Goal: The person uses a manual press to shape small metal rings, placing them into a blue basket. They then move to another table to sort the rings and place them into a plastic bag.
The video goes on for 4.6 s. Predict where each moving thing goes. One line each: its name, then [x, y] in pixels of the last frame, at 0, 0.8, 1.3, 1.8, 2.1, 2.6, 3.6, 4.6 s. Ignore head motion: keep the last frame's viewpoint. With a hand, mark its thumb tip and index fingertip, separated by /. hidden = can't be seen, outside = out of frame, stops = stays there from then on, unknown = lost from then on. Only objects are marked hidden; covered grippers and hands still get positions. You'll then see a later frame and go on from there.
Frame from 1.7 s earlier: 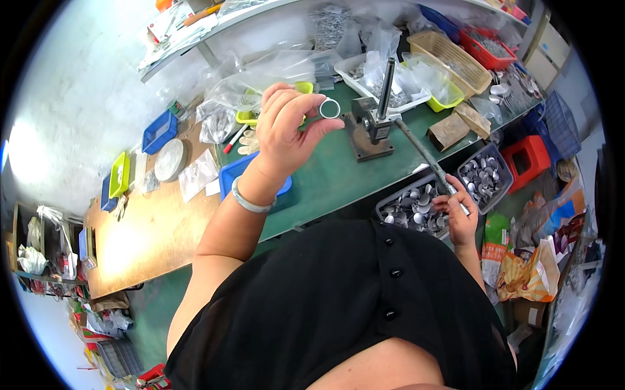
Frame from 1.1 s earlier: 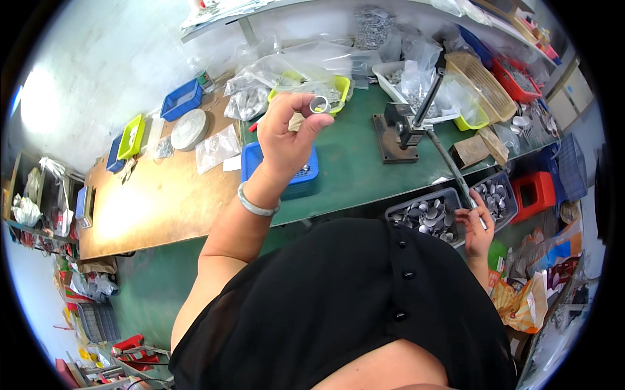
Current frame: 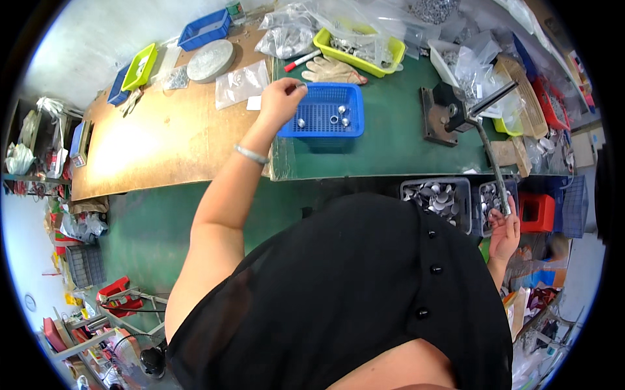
silver metal ring: [303, 87] [321, 111] stops
silver metal ring: [334, 120] [334, 120] [377, 100] [436, 76] [515, 80] [504, 91] [510, 90] [510, 90]
steel press lever: [494, 166] [495, 170] [495, 170] [496, 177] [497, 179] [500, 181] [501, 165] [513, 74]
left hand: [306, 88]/[302, 86] [306, 116]/[312, 107] [332, 128]/[333, 119] [429, 85]/[430, 74] [505, 85]/[503, 72] [491, 95]/[491, 85] [407, 99]/[402, 86] [414, 100]/[410, 93]
right hand: [510, 217]/[506, 219] [512, 222]/[507, 226] [512, 224]/[507, 224] [504, 218]/[499, 218] [500, 216]/[494, 217] [498, 219]/[491, 220] [515, 219]/[506, 222] [522, 30]/[522, 42]

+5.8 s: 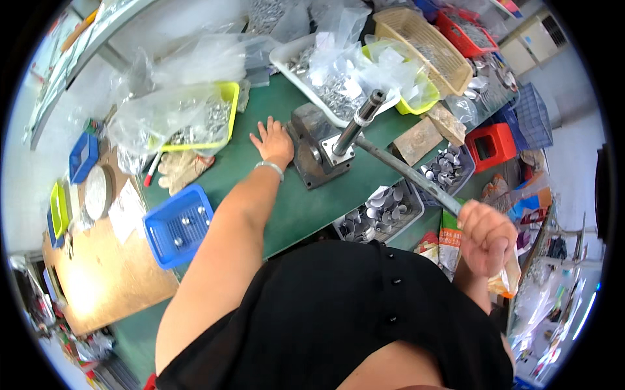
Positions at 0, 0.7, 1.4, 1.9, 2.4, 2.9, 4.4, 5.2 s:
silver metal ring: [362, 119] [362, 119] [362, 119] [362, 119] [362, 119] [362, 119] [369, 84] [133, 205]
steel press lever: [426, 184] [379, 55] [425, 187] [399, 76] [425, 89] [377, 55] [412, 254] [399, 227]
right hand: [508, 235]/[488, 239] outside [497, 224]/[482, 234] outside/[429, 22] outside/[456, 20] outside/[394, 5] [422, 281]/[422, 289] [461, 258]/[449, 270]

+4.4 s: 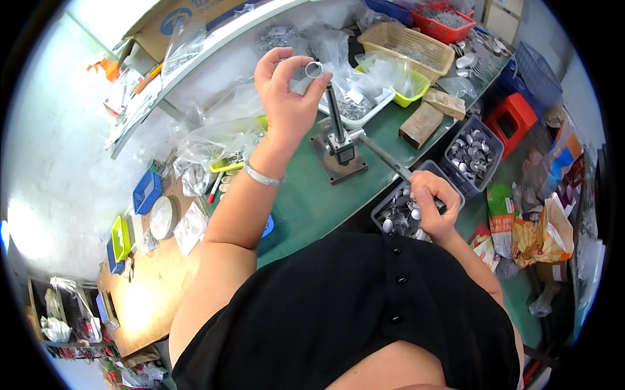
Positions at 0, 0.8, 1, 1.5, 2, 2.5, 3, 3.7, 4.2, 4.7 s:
silver metal ring: [313, 69] [204, 185] [227, 217] hidden hidden hidden hidden hidden hidden hidden
silver metal ring: [256, 212] [256, 212] [256, 212] [256, 211] [258, 157] [329, 82] [332, 100] [334, 101] [339, 106] [339, 106]
steel press lever: [400, 170] [390, 160] [394, 156] [397, 155] [393, 163] [396, 169] [398, 167] [394, 165] [392, 161] [347, 71]
left hand: [324, 77]/[309, 65] [214, 187]/[198, 186] [231, 221]/[225, 215] [258, 215]/[253, 209] [268, 161]/[260, 151] [338, 91]/[333, 77] [336, 108]/[330, 84] [341, 108]/[334, 92] [314, 141]/[302, 134] [318, 148]/[310, 142]
right hand: [419, 190]/[427, 202] [442, 160]/[441, 176] [455, 158]/[450, 175] [459, 159]/[453, 176] [440, 171]/[437, 185] [425, 186]/[426, 200] [423, 191]/[425, 203] [426, 185]/[427, 198] [428, 190]/[429, 203] [317, 18]/[324, 26]

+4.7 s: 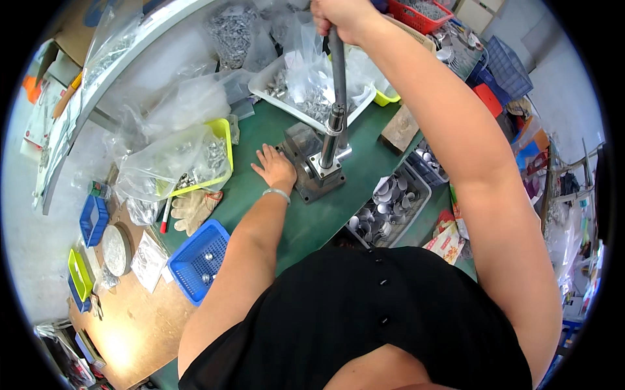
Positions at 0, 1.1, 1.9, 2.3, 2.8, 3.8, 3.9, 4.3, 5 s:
steel press lever: [339, 74] [314, 70] [319, 72] [401, 181] [320, 74] [406, 153] [411, 174] [328, 69] [334, 68]
right hand: outside/[311, 9] [269, 2]/[275, 13] [270, 1]/[279, 5] [455, 227]/[461, 228] [279, 5]/[285, 16] [454, 162]/[448, 171] [473, 220]/[467, 218] [282, 2]/[296, 12] outside/[300, 5]

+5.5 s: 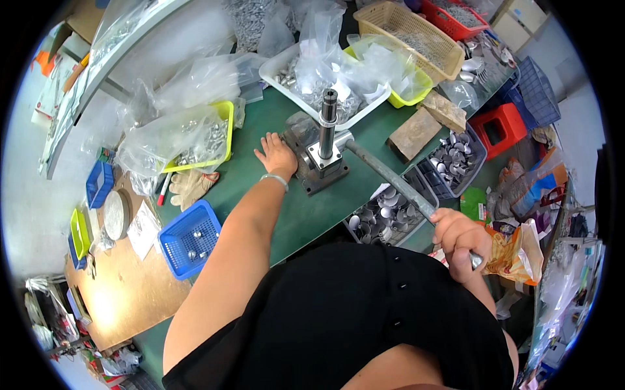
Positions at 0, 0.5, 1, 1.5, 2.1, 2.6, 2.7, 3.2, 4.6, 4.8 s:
steel press lever: [407, 191] [341, 72] [337, 62] [410, 175] [344, 67] [332, 58] [371, 80] [408, 140] [421, 180] [414, 190]
right hand: [455, 254]/[456, 254] outside outside [475, 231]/[466, 227] outside outside [352, 34]/[365, 59] [452, 147]/[459, 173] [469, 234]/[464, 233] [450, 242]/[447, 240]

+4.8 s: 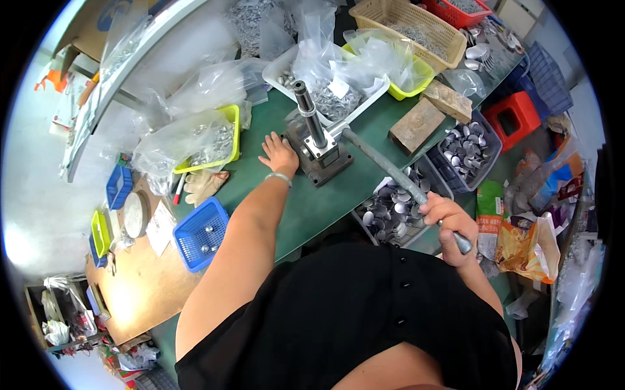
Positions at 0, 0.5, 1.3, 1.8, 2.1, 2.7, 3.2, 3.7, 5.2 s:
silver metal ring: [308, 111] [309, 111] [313, 111] [294, 80] [223, 183] [155, 242] [210, 230] hidden hidden
silver metal ring: hidden hidden hidden hidden hidden [226, 233] [226, 233] [227, 222] [307, 98]
steel press lever: [402, 179] [404, 189] [404, 189] [404, 189] [403, 187] [405, 178] [406, 162] [410, 162] [407, 190]
left hand: [284, 141]/[272, 133] [313, 116]/[295, 95] [314, 109]/[301, 97] [297, 73]/[286, 48] [261, 124]/[246, 99] [191, 195]/[176, 180] [219, 228]/[217, 217] [237, 221]/[236, 215] [313, 103]/[284, 48]

